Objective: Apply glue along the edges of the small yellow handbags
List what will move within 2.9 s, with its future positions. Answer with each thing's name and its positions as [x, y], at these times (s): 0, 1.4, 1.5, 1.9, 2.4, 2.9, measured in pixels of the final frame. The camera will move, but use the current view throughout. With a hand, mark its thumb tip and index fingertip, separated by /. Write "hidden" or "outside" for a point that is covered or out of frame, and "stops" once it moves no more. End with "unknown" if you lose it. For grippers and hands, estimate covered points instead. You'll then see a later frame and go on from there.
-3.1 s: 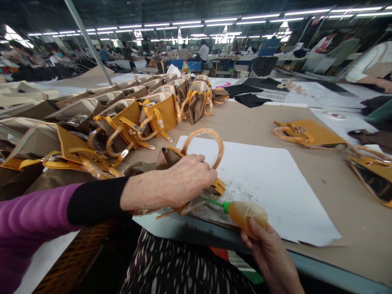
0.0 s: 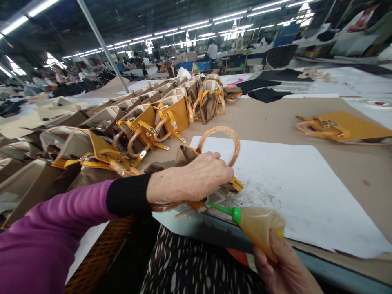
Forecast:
glue squeeze bottle with green nozzle: [259, 226] [264, 231] [265, 232] [268, 223] [258, 229] [269, 219]
left hand: [218, 182]/[219, 185] [214, 182]/[220, 185] stops
right hand: [264, 231]/[262, 226] [266, 237]/[260, 238] [265, 236]/[257, 234] [265, 224]/[263, 219] [262, 231]/[255, 234] [268, 220]/[264, 217]

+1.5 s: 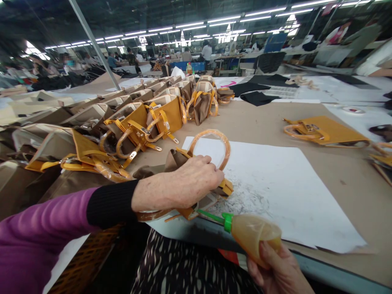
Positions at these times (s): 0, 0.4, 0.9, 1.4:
glue squeeze bottle with green nozzle: [254, 234] [256, 224] [247, 231] [257, 220]
right hand: [254, 238]/[246, 236] [254, 225]/[253, 220] [251, 233]/[244, 235] [257, 221]/[253, 217]

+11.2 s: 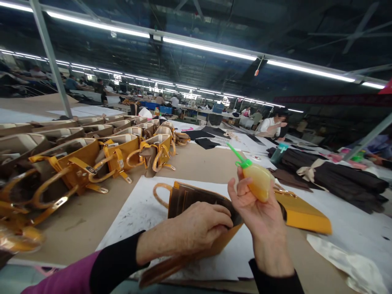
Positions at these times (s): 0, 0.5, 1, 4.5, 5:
small yellow handbag: [203, 222] [204, 225] [197, 221] [180, 253] [180, 253]
glue squeeze bottle with green nozzle: [257, 180] [257, 189] [255, 187] [291, 263] [285, 256]
left hand: [227, 230]/[235, 239] [204, 223]/[190, 225] [153, 213]/[151, 217] [206, 210]/[211, 214] [204, 210]/[210, 211]
right hand: [270, 178]/[252, 169] [272, 185]/[252, 175] [268, 186]/[247, 175] [289, 264]/[277, 246] [284, 255]/[275, 239]

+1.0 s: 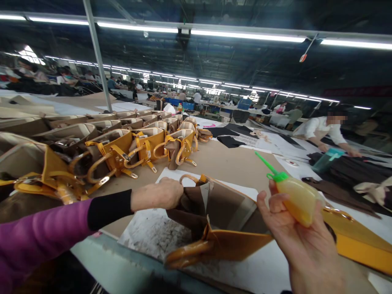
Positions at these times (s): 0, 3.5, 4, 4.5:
small yellow handbag: [220, 222] [201, 250] [201, 250] [198, 254]
glue squeeze bottle with green nozzle: [298, 199] outside [340, 293] [326, 291]
left hand: [177, 205]/[174, 208] [231, 213]/[236, 219] [228, 212]/[235, 214] [229, 214]/[235, 218]
right hand: [318, 200]/[286, 183] outside/[326, 277] [339, 293]/[322, 267] outside/[311, 265]

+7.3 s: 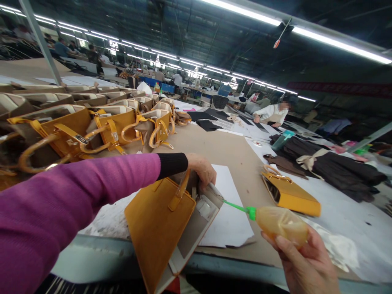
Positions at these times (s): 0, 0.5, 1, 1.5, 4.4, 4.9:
glue squeeze bottle with green nozzle: [280, 225] [280, 226] [275, 225] [267, 229] [268, 242] [257, 249]
right hand: [277, 233]/[286, 217] [274, 238]/[291, 221] [272, 235]/[287, 220] [269, 235]/[276, 224] [262, 248]/[281, 235] [253, 260]/[267, 243]

